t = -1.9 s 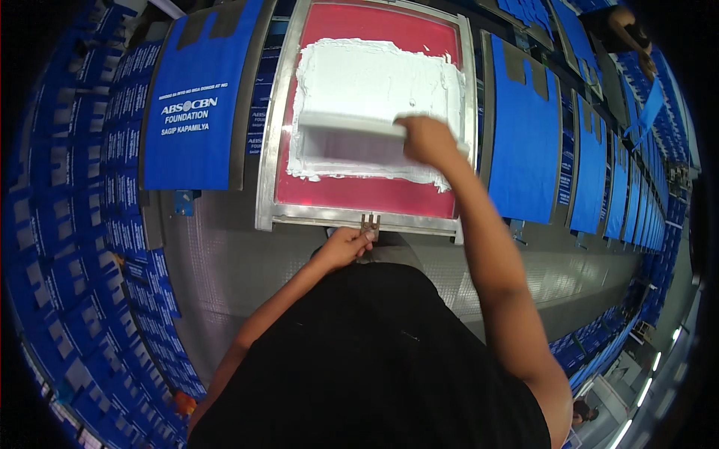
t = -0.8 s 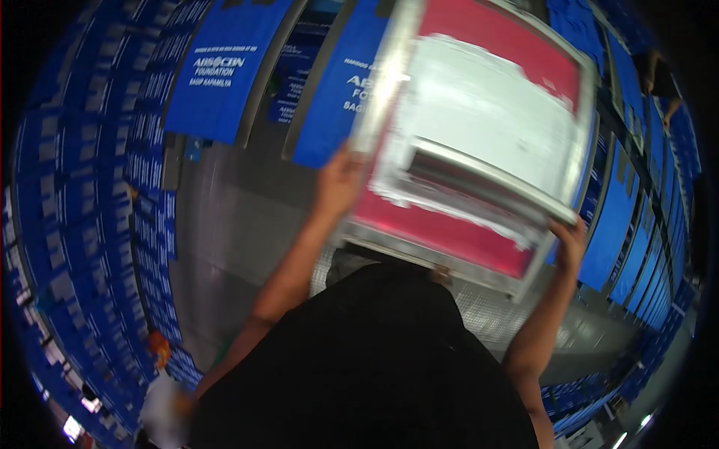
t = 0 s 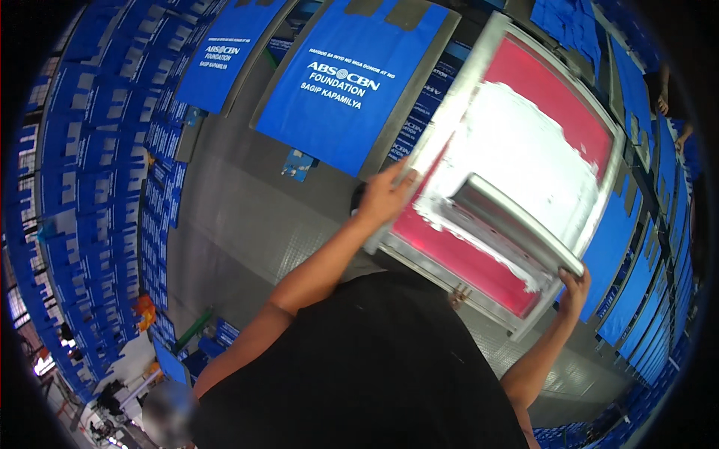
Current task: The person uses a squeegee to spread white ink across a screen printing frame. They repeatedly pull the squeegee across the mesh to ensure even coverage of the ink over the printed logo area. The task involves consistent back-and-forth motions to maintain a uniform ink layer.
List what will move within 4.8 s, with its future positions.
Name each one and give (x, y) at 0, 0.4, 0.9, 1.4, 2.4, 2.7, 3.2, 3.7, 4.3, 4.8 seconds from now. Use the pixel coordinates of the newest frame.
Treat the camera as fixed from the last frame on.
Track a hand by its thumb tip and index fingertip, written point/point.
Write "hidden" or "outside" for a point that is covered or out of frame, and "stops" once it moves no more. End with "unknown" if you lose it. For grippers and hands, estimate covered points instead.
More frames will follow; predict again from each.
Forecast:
metal squeegee: (518, 229) (367, 130) (365, 107) (358, 110) (367, 60) (336, 118) (329, 142) (324, 140) (328, 135) (379, 38)
red-mesh screen printing frame: (515, 177) (380, 97) (372, 85) stops
left hand: (413, 174)/(406, 158) (265, 115)/(269, 110) (267, 93)/(271, 90) (269, 91)/(274, 90) (317, 56)/(324, 46) (291, 109)/(300, 94) (286, 131)/(296, 115) (281, 123)/(291, 108) (283, 119)/(294, 105) (339, 30)/(336, 17)
right hand: (562, 272)/(573, 257) (434, 162)/(439, 155) (419, 137)/(430, 127) (409, 136)/(420, 128) (429, 92)/(422, 80) (398, 145)/(394, 129) (388, 166)/(385, 150) (389, 162)/(384, 147) (394, 159)/(389, 142) (440, 60)/(433, 49)

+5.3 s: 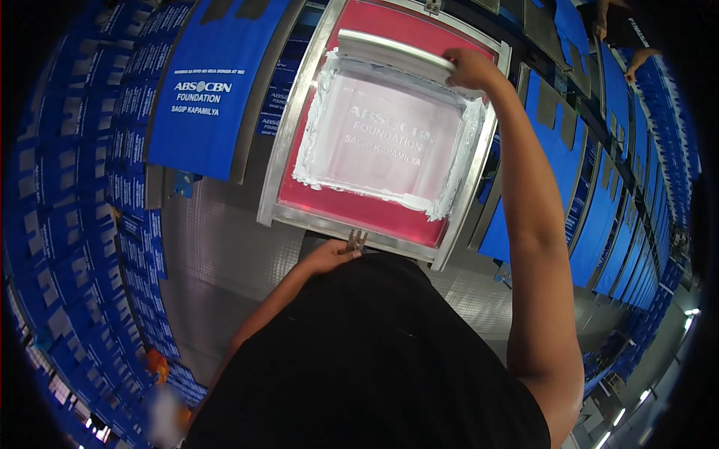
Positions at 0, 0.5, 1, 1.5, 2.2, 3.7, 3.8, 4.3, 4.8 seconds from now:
metal squeegee: (409, 57) (380, 203) (383, 171) (427, 173) (535, 212) (550, 196) (552, 174) (527, 255) (554, 167)
red-mesh screen printing frame: (389, 125) (394, 123) (392, 120) (422, 136) (533, 191) (547, 199) stops
left hand: (359, 254)/(354, 261) (367, 250)/(364, 265) (331, 222)/(322, 221) (292, 161)/(282, 146) (473, 206)/(456, 191) (525, 188)/(533, 175) (520, 170)/(529, 159) (496, 257)/(505, 247) (534, 167)/(528, 152)
right hand: (456, 79)/(443, 59) (416, 216)/(404, 197) (444, 202)/(453, 187) (487, 200)/(489, 194) (567, 237)/(568, 225) (571, 217)/(570, 205) (572, 198)/(570, 185) (550, 268)/(548, 258) (572, 192)/(569, 178)

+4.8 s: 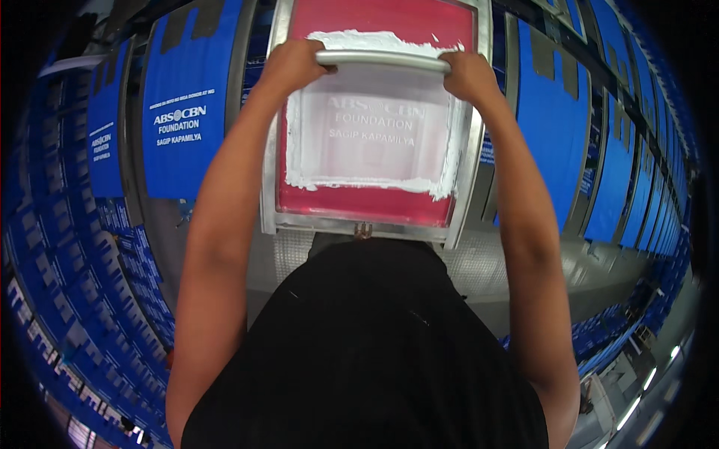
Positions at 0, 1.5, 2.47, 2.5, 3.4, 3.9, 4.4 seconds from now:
metal squeegee: (382, 63) (371, 201) (375, 35) (373, 36) (375, 174) (413, 163) (540, 183)
red-mesh screen printing frame: (375, 107) (375, 107) (371, 108) (370, 109) (379, 117) (415, 125) (541, 156)
left hand: (331, 78)/(318, 65) (309, 198)/(317, 182) (368, 246)/(368, 256) (368, 246)/(368, 257) (346, 229)/(334, 236) (287, 180)/(279, 168) (467, 185)/(455, 171)
right hand: (449, 86)/(438, 69) (436, 202)/(426, 189) (428, 46)/(410, 25) (426, 46)/(408, 26) (445, 189)/(449, 170) (486, 173)/(487, 159) (579, 201)/(578, 190)

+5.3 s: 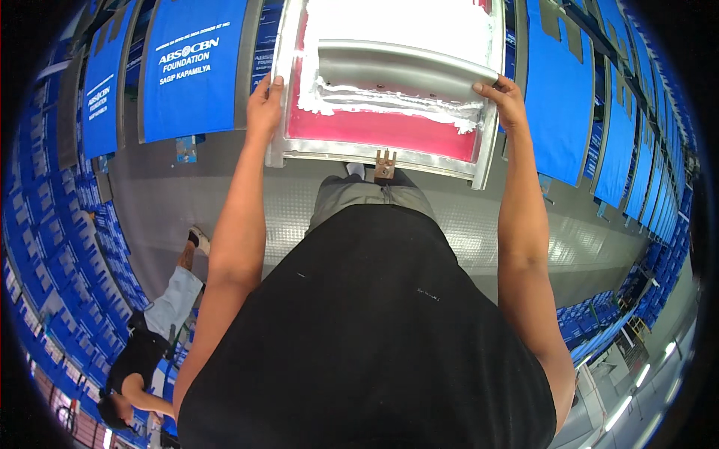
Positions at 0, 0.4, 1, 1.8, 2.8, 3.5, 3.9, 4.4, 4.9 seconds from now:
metal squeegee: (407, 71) (399, 104) (400, 25) (397, 60) (397, 107) (396, 117) (401, 36) outside outside
left hand: (281, 77)/(276, 71) (319, 100)/(301, 71) (341, 39)/(347, 18) (339, 66)/(341, 54) (332, 100)/(338, 85) (331, 111)/(342, 97) (345, 39)/(339, 29) outside (380, 175)/(366, 183)
right hand: (476, 86)/(476, 76) (478, 127)/(477, 109) (460, 48)/(451, 35) (462, 81)/(453, 67) (469, 118)/(454, 100) (463, 127)/(449, 107) (473, 61)/(461, 45) (466, 18)/(454, 6) outside

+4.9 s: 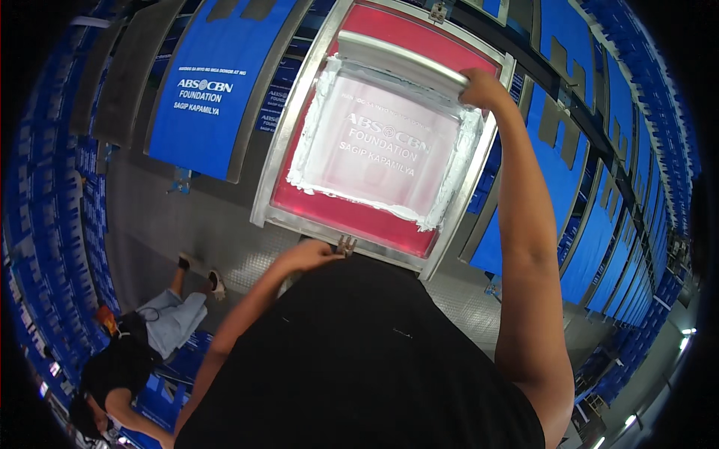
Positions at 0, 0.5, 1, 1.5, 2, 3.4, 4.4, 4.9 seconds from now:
metal squeegee: (407, 63) (395, 113) (368, 201) (367, 198) (370, 204) (405, 95) (387, 155) (421, 55)
left hand: (342, 254)/(330, 255) (355, 257)/(346, 272) (348, 249)/(338, 263) (352, 258)/(347, 260) (322, 187)/(322, 177) (355, 97)/(350, 84) (332, 145)/(339, 135) (345, 139)/(335, 121)
right hand: (467, 98)/(458, 74) (436, 146)/(426, 121) (404, 222)/(399, 207) (415, 223)/(421, 212) (426, 227)/(425, 212) (461, 133)/(453, 117) (439, 189)/(433, 174) (483, 96)/(472, 77)

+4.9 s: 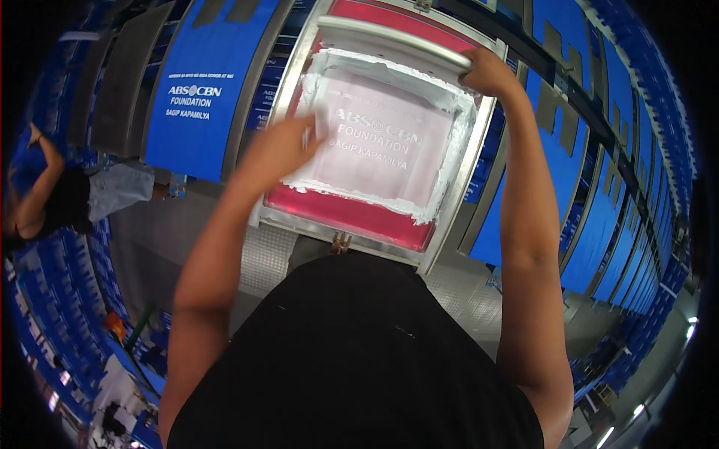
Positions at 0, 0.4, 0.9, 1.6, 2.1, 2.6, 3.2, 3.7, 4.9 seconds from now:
metal squeegee: (399, 46) (393, 55) (355, 223) (362, 164) (519, 230) (525, 213) (520, 228) (548, 199) (542, 170)
red-mesh screen printing frame: (377, 127) (378, 125) (379, 126) (363, 122) (515, 188) (517, 183) (522, 187) (527, 192) (527, 192)
left hand: (325, 139)/(314, 122) (345, 257)/(342, 266) (347, 251)/(340, 266) (243, 155)/(241, 150) (436, 207)/(424, 193) (455, 197)/(438, 186) (463, 214)/(451, 194) (521, 188)/(526, 181) (516, 170)/(511, 157)
right hand: (466, 81)/(453, 63) (436, 74)/(423, 53) (385, 239)/(379, 217) (420, 180)/(427, 176) (552, 255)/(554, 244) (558, 235)/(560, 224) (552, 248)/(554, 236) (570, 219)/(569, 207) (564, 198)/(560, 183)

